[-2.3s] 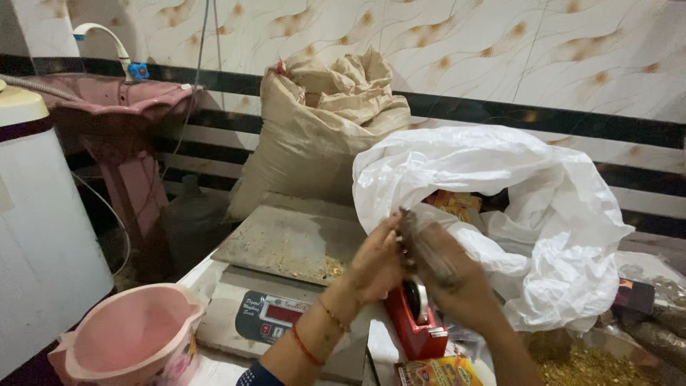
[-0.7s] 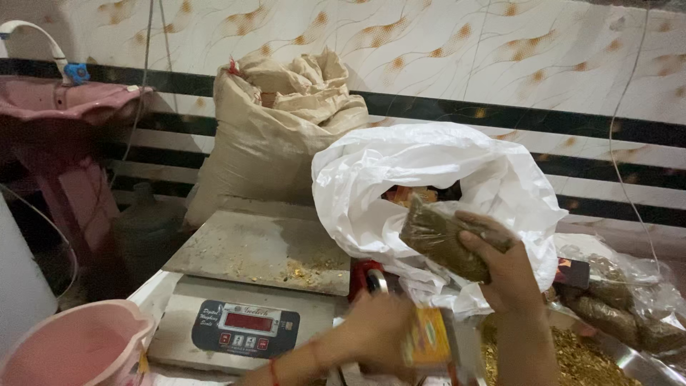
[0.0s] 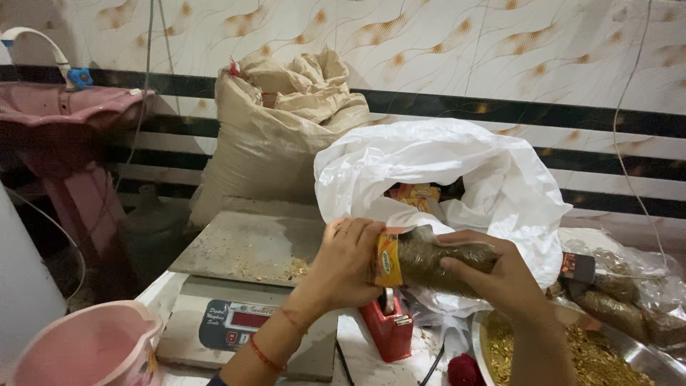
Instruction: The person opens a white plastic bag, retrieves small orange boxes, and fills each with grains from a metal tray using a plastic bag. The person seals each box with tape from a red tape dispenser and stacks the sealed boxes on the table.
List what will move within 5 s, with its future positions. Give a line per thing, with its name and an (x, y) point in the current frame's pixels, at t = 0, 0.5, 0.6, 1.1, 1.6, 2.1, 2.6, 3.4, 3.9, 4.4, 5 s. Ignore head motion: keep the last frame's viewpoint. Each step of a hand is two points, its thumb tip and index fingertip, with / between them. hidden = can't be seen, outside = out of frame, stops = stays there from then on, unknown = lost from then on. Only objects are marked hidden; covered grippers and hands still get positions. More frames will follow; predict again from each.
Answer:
clear plastic pouch of grains: (437, 262) (432, 255) (423, 256) (416, 242) (395, 237) (383, 247) hidden hidden hidden hidden hidden
small orange printed box: (384, 257) (391, 258) (390, 258) (388, 249) (383, 249) (371, 254) (375, 258) (379, 287) (381, 295) (376, 281) (371, 270)
left hand: (383, 283)/(381, 225) (385, 264)/(387, 229) (386, 262)/(385, 225) (386, 267)/(379, 222) (399, 265)/(372, 214) (392, 279)/(381, 241) (388, 255)/(366, 220) (400, 287)/(376, 253) (402, 302)/(385, 260) (394, 285)/(377, 245) (388, 274)/(358, 212)
right hand: (443, 266)/(437, 246) (415, 266)/(433, 235) (402, 266)/(419, 235) (412, 259)/(428, 235) (390, 266)/(397, 250) (392, 278)/(381, 247) (399, 258)/(397, 230) (418, 253)/(415, 254) (411, 257)/(410, 241) (418, 251)/(414, 232) (407, 267)/(396, 243)

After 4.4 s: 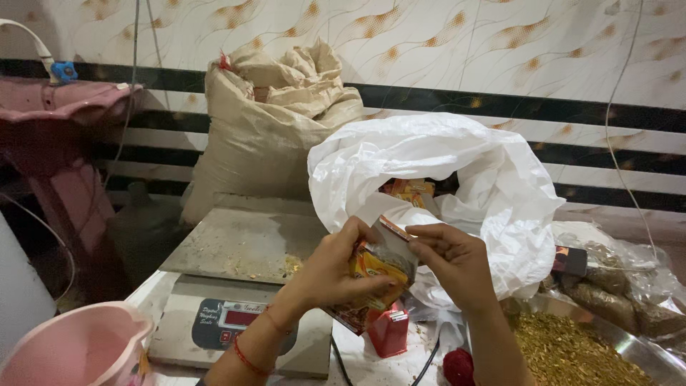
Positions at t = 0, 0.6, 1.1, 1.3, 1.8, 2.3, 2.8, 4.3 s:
small orange printed box: (372, 277) (367, 266) (364, 268) (362, 272) (373, 278) (357, 254) (363, 258) (366, 275)
left hand: (390, 281)/(372, 241) (383, 269)/(354, 208) (382, 273)/(369, 213) (379, 257)/(371, 226) (374, 261)/(377, 235) (361, 235)/(356, 219) (366, 242)/(361, 218) (366, 239)/(371, 234)
right hand: (414, 247)/(409, 228) (402, 263)/(392, 239) (400, 259)/(386, 244) (397, 265)/(382, 242) (397, 255)/(391, 235) (406, 256)/(401, 265) (391, 306)/(392, 313) (411, 257)/(391, 246)

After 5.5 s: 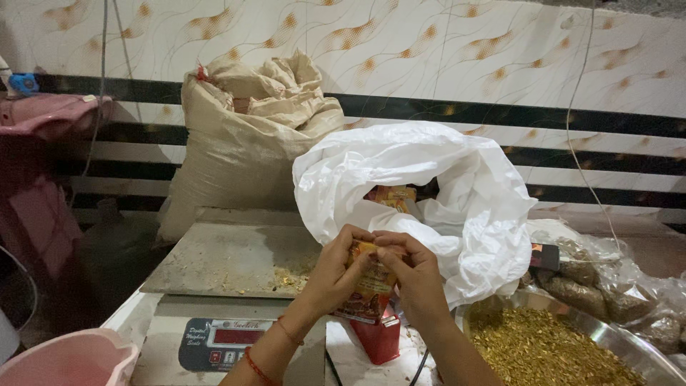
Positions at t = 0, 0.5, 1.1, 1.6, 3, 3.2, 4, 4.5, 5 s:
small orange printed box: (367, 282) (373, 272) (316, 245) (262, 233) (266, 242) stops
small orange printed box: hidden hidden hidden hidden (397, 200) (396, 201) (372, 259) (353, 238) (356, 271)
large white plastic bag: (414, 208) (414, 208) (414, 208) (406, 203) (399, 192) (399, 201) stops
left hand: (369, 251)/(369, 242) (379, 277)/(364, 244) (306, 218)/(305, 216) (250, 220)/(235, 213) (330, 235)/(319, 218) (337, 238)/(327, 220) (401, 293)/(356, 212) (380, 257)/(348, 204) (359, 245)/(353, 208)
right hand: (383, 252)/(378, 245) (387, 253)/(387, 225) (399, 246)/(389, 240) (419, 224)/(424, 216) (421, 189)/(429, 186) (402, 202)/(410, 209) (371, 248)/(353, 249) (381, 232)/(373, 220) (386, 248)/(377, 220)

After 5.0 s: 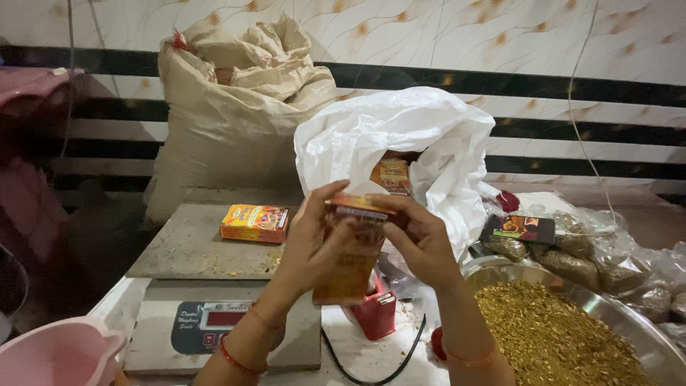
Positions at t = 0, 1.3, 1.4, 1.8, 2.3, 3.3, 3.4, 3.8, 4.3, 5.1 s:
small orange printed box: (350, 251) (345, 254) (346, 255) (350, 263) (346, 279) (363, 294) (364, 293) (364, 286) (368, 290) (399, 347)
left hand: (354, 223)/(347, 182) (339, 211)/(341, 198) (338, 212)/(339, 198) (348, 215)/(347, 202) (355, 223)/(353, 218) (370, 233)/(371, 228) (377, 237)/(372, 228) (382, 248)/(373, 228) (375, 242)/(378, 227) (362, 216)/(348, 188)
right hand: (382, 226)/(373, 196) (391, 306)/(395, 319) (393, 305)/(394, 318) (392, 314)/(394, 324) (427, 300)/(399, 298) (395, 235)/(385, 229) (393, 235)/(384, 229) (397, 237)/(392, 219) (412, 231)/(395, 215) (400, 243)/(397, 240)

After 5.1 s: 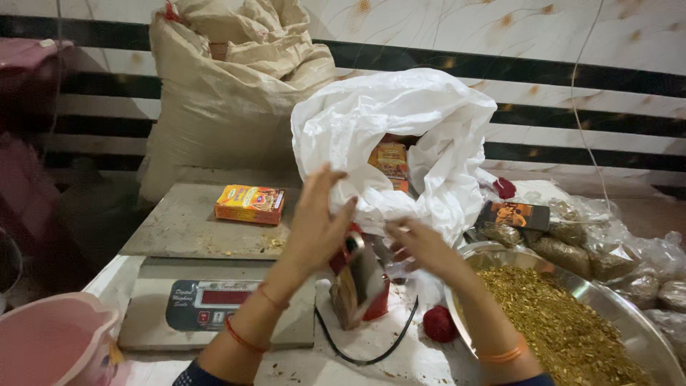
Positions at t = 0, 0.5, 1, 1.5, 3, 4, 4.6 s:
clear plastic pouch of grains: hidden hidden (625, 265) (650, 272) (355, 222) (361, 234) (362, 226)
left hand: (354, 201)/(340, 174) (467, 334)/(486, 295) (468, 340)/(484, 303) (463, 341)/(470, 308) (366, 217)/(361, 204) (372, 223)/(370, 210) (354, 206)/(359, 200)
right hand: (391, 229)/(389, 227) (580, 240)/(592, 237) (590, 251)/(595, 246) (624, 234)/(623, 232) (440, 186)/(441, 159) (431, 196)/(435, 174) (392, 201)/(378, 181)

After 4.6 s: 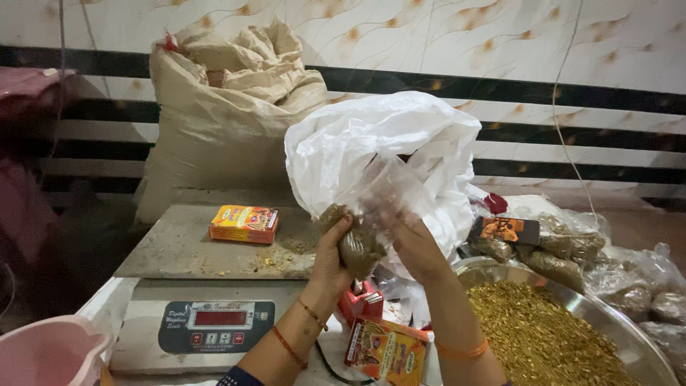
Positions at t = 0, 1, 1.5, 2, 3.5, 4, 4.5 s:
small orange printed box: (387, 351) (387, 351) (387, 351) (393, 352) (353, 233) (360, 227) (350, 235)
clear plastic pouch of grains: (356, 240) (380, 214) (392, 221) (420, 215) (417, 228) (438, 217) (418, 249)
left hand: (348, 220)/(353, 215) (336, 202)/(345, 198) (334, 209)/(332, 198) (411, 361)/(417, 325) (366, 251)/(357, 210) (366, 254)/(372, 207) (367, 245)/(384, 215)
right hand: (384, 215)/(370, 196) (385, 236)/(377, 191) (400, 221)/(392, 199) (431, 211)/(423, 191) (438, 227)/(426, 207) (442, 223)/(440, 197) (417, 251)/(401, 229)

